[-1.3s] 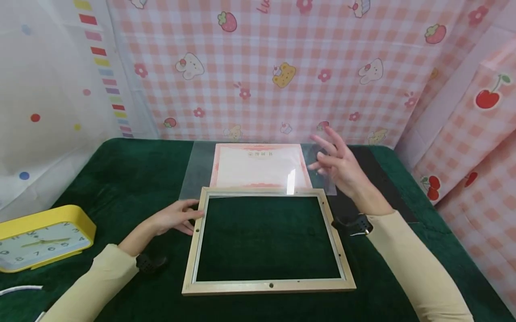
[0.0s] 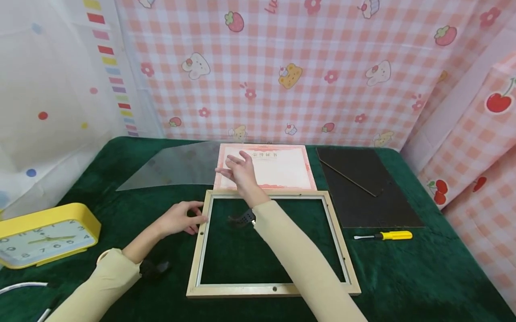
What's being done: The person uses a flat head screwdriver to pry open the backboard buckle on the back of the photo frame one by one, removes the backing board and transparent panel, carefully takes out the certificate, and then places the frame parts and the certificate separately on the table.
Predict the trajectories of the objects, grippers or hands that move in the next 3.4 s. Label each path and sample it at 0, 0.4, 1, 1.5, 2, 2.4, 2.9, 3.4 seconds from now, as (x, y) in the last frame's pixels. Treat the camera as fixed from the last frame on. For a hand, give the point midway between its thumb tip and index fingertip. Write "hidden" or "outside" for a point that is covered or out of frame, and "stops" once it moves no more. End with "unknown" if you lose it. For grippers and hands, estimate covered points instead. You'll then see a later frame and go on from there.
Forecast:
transparent plastic panel: (182, 166) (174, 166) (175, 167) (168, 165) (161, 165) stops
right hand: (233, 156) (221, 155) (220, 157) (211, 161) (202, 164) (195, 165) (194, 160) unknown

